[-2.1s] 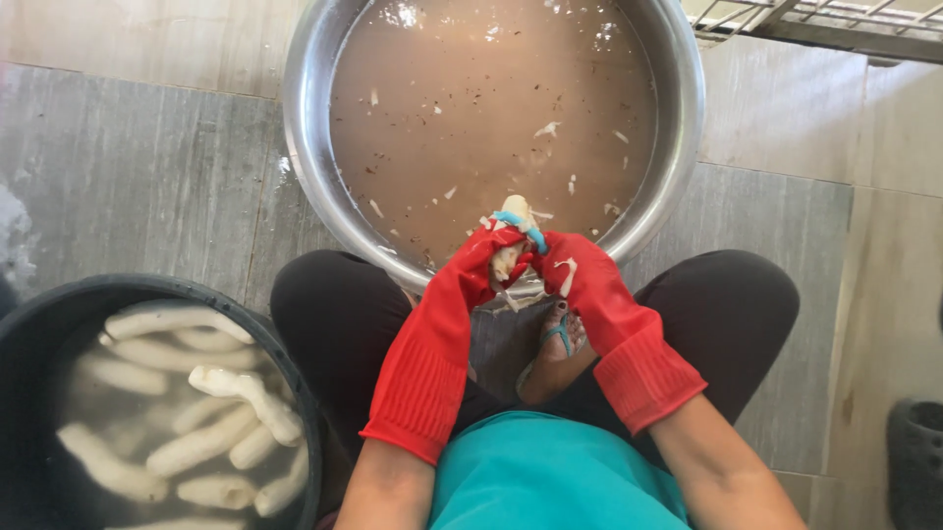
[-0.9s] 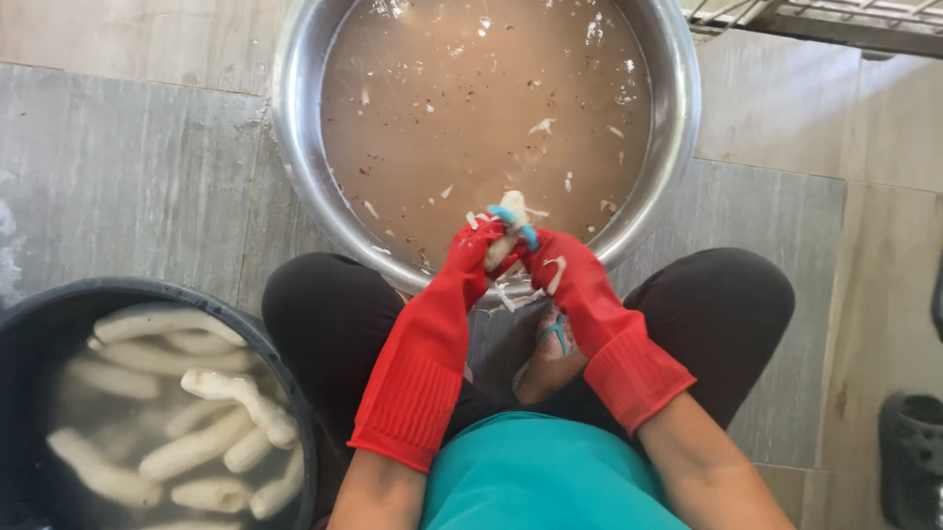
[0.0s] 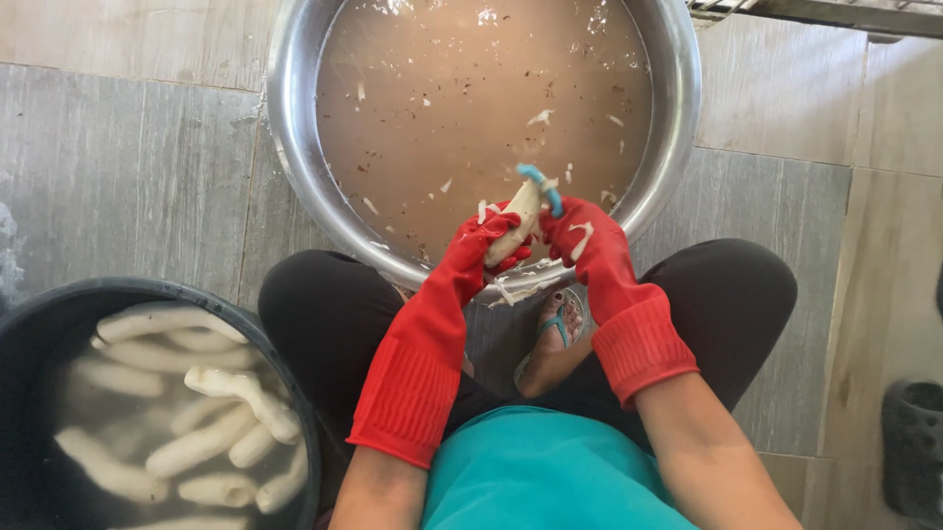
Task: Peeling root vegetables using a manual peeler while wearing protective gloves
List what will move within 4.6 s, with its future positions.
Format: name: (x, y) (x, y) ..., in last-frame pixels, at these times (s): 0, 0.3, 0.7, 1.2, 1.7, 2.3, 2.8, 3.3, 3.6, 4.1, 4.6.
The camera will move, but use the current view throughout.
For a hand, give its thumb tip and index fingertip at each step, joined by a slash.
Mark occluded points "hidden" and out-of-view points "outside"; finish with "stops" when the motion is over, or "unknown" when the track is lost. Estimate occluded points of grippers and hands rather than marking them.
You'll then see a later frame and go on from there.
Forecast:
pale peeled root vegetable: (514, 222) (520, 224) (508, 222) (510, 219) (514, 215) (508, 208) (509, 217) (495, 203) (469, 195) (450, 211) (501, 169)
blue vegetable peeler: (550, 191) (566, 187) (540, 202) (552, 194) (532, 210) (519, 217) (542, 200) (536, 187) (540, 195) (503, 178) (530, 189)
left hand: (508, 217)/(514, 213) (513, 217)/(517, 213) (508, 205)/(511, 206) (502, 207)/(504, 211) (508, 210)/(505, 202) (522, 237)/(518, 223) (522, 237)/(516, 229) (511, 221)/(499, 215) (479, 203)/(459, 197) (463, 240)/(446, 234) (530, 175)/(500, 154)
right hand: (537, 219)/(544, 235) (551, 212)/(551, 228) (534, 227)/(538, 237) (540, 215)/(547, 231) (531, 237)/(540, 239) (529, 243)/(539, 243) (536, 221)/(551, 226) (523, 216)/(535, 228) (529, 215)/(533, 205) (504, 203)/(504, 194) (528, 184)/(516, 195)

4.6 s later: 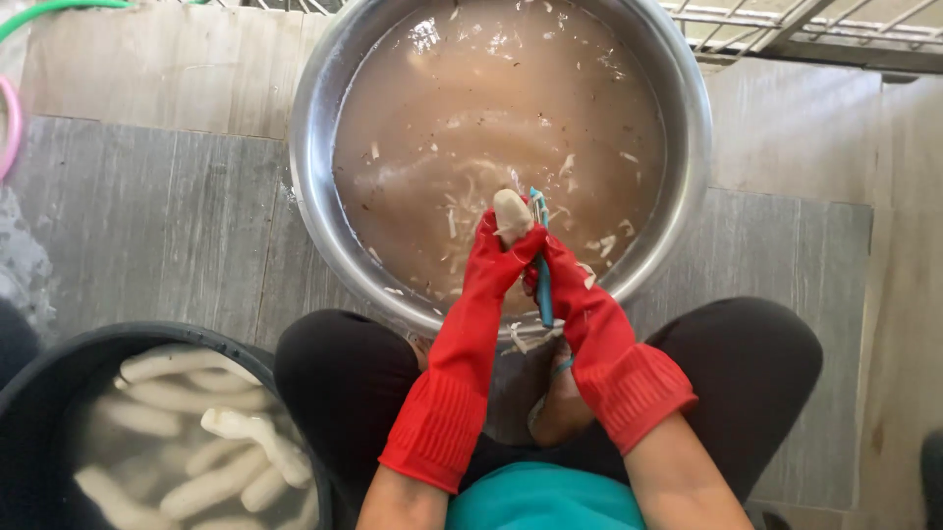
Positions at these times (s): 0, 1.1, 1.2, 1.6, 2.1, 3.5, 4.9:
pale peeled root vegetable: (511, 218) (496, 271) stops
blue vegetable peeler: (541, 236) (553, 209) (541, 221) (527, 244) (542, 234) (528, 240) (536, 249)
left hand: (540, 225)/(511, 202) (493, 233)/(503, 239) (497, 228)/(507, 240) (508, 229)/(515, 243) (516, 238)/(521, 264) (490, 233)/(525, 260) (485, 238)/(520, 263)
right hand: (538, 231)/(527, 240) (542, 223)/(539, 224) (530, 237)/(534, 249) (531, 261)/(541, 264) (534, 257)/(536, 266) (527, 279)/(539, 277) (538, 277)/(548, 275)

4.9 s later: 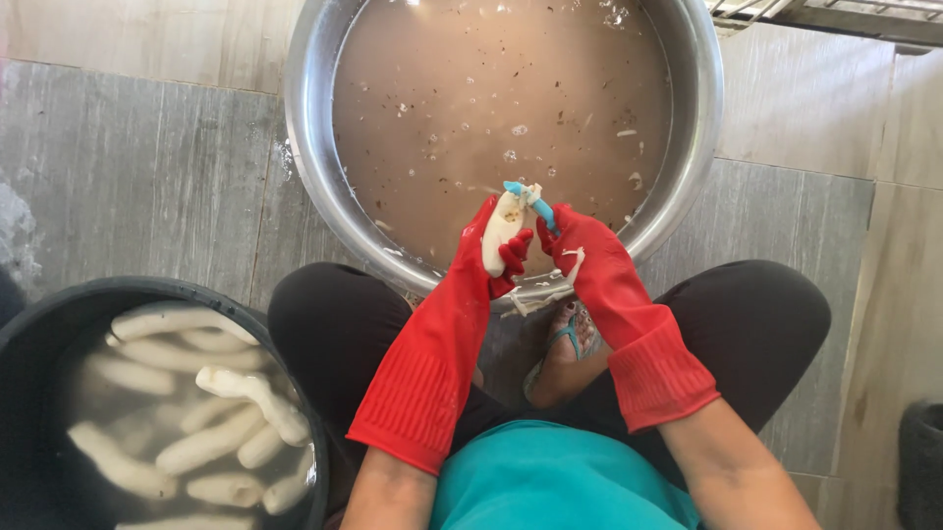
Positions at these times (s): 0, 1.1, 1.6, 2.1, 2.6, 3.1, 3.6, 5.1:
pale peeled root vegetable: (502, 233) (499, 213) (496, 207) (505, 203) (508, 204) (508, 197) stops
blue vegetable peeler: (539, 208) (541, 213) (528, 218) (532, 213) (563, 207) (550, 203) (553, 196) (550, 186)
left hand: (486, 198)/(521, 224) (492, 169)/(516, 199) (479, 166)/(498, 165) (488, 170)/(522, 183) (496, 159)/(525, 186) (491, 141)/(525, 184) (478, 150)/(530, 180) (492, 157)/(528, 179)
right hand: (541, 237)/(551, 235) (562, 215)/(581, 236) (534, 240)/(551, 238) (536, 237)/(548, 236) (583, 218)/(596, 235) (564, 233)/(578, 222) (551, 219)/(542, 237) (543, 205)/(534, 221)

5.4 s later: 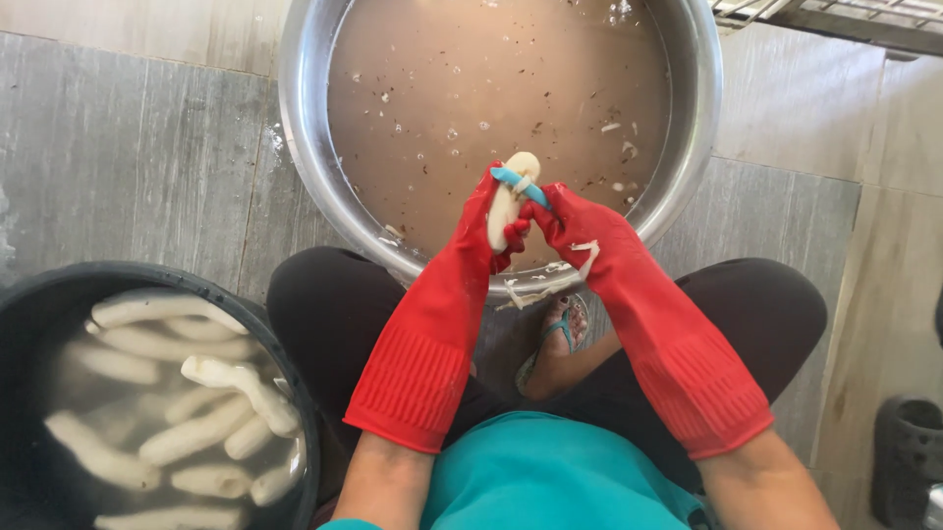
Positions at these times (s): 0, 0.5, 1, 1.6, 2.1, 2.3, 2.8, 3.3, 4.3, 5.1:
pale peeled root vegetable: (508, 202) (503, 204) (501, 209) (515, 212) (455, 240) (480, 230) (514, 202) (515, 203) (530, 218) (479, 177)
blue vegetable peeler: (528, 187) (536, 181) (539, 182) (569, 168) (572, 229) (532, 203) (536, 196) (555, 181) (571, 181) (551, 181)
left hand: (489, 163)/(527, 186) (490, 174)/(528, 196) (491, 181)/(517, 208) (502, 183)/(531, 214) (476, 247)/(443, 232) (491, 256)/(474, 235) (523, 213)/(521, 220) (522, 230)/(514, 231) (526, 248)/(526, 195) (452, 141)/(469, 133)
right hand: (538, 209)/(546, 204) (553, 204)/(543, 206) (546, 205)/(542, 214) (563, 186)/(561, 210) (559, 248)/(568, 246) (524, 219)/(518, 211) (533, 220)/(547, 219) (541, 213)/(550, 199) (554, 172)/(536, 180) (559, 206)/(575, 222)

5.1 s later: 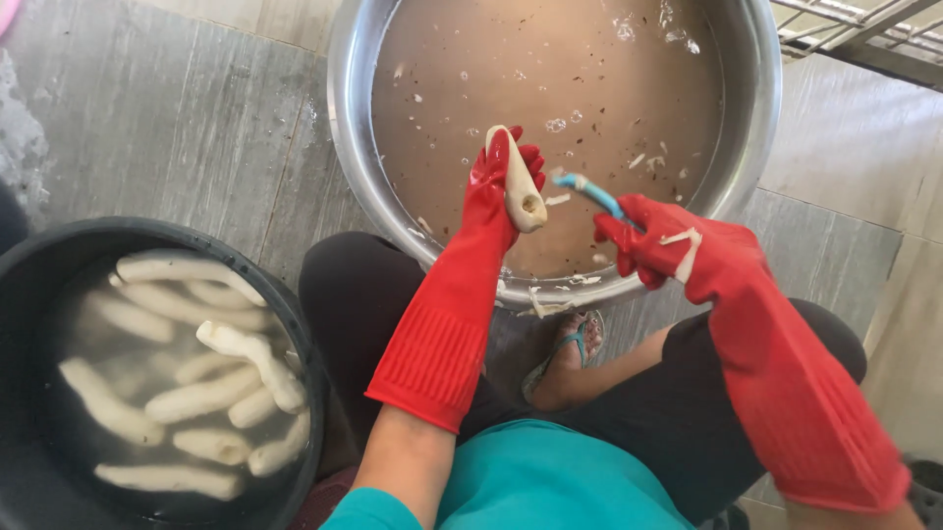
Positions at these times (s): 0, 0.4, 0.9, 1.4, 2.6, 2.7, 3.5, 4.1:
pale peeled root vegetable: (517, 180) (536, 174) (538, 174) (537, 176) (549, 176) (552, 174) (542, 165) (544, 165)
blue vegetable peeler: (595, 194) (587, 218) (576, 232) (573, 240) (600, 231) (594, 233) (576, 250) (593, 229)
left hand: (496, 140)/(513, 133) (536, 134)/(544, 123) (536, 134)/(542, 123) (516, 159)/(532, 126) (533, 124)/(570, 110) (541, 120)/(575, 108) (510, 126)/(532, 102) (518, 120)/(548, 96)
right hand: (601, 222)/(614, 239) (607, 239)/(635, 264) (596, 284)/(605, 269) (567, 265)/(562, 290) (732, 243)/(684, 232) (642, 270)/(654, 256) (567, 262)/(546, 296) (617, 269)/(645, 265)

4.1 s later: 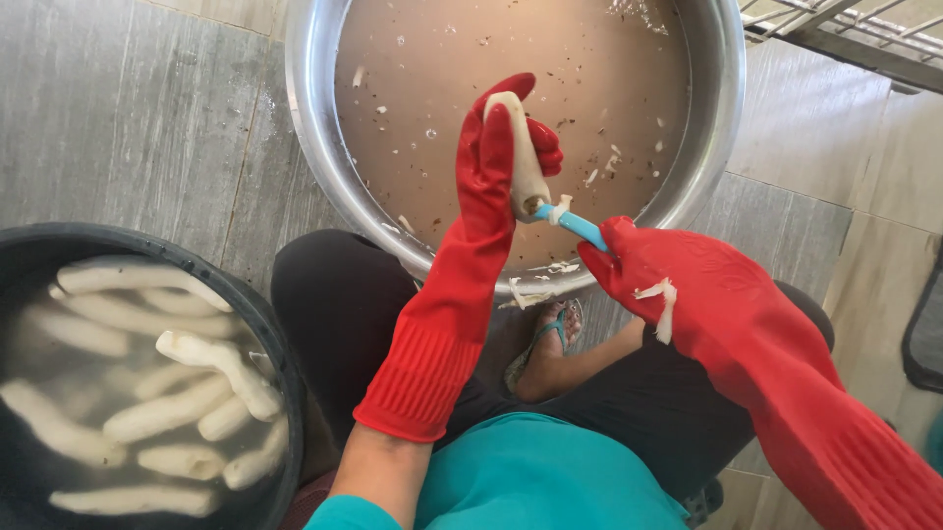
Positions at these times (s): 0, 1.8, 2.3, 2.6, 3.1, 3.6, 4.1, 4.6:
pale peeled root vegetable: (523, 158) (536, 159) (524, 176) (527, 173) (495, 210) (496, 225) (517, 212) (519, 219)
blue vegetable peeler: (573, 222) (574, 218) (589, 222) (581, 224) (556, 198) (564, 193) (547, 204) (565, 189)
left hand: (495, 109)/(526, 82) (537, 122)/(539, 95) (508, 125)/(521, 121) (512, 121)/(525, 122) (509, 193)/(487, 184) (492, 191)/(483, 205) (521, 177)/(529, 188) (524, 206)/(516, 176)
right hand: (598, 264)/(626, 259) (652, 267)/(656, 246) (611, 257)/(614, 273) (627, 265)/(635, 258) (549, 220)/(554, 216) (560, 206)/(557, 201) (555, 243)/(549, 237) (556, 225)/(562, 221)

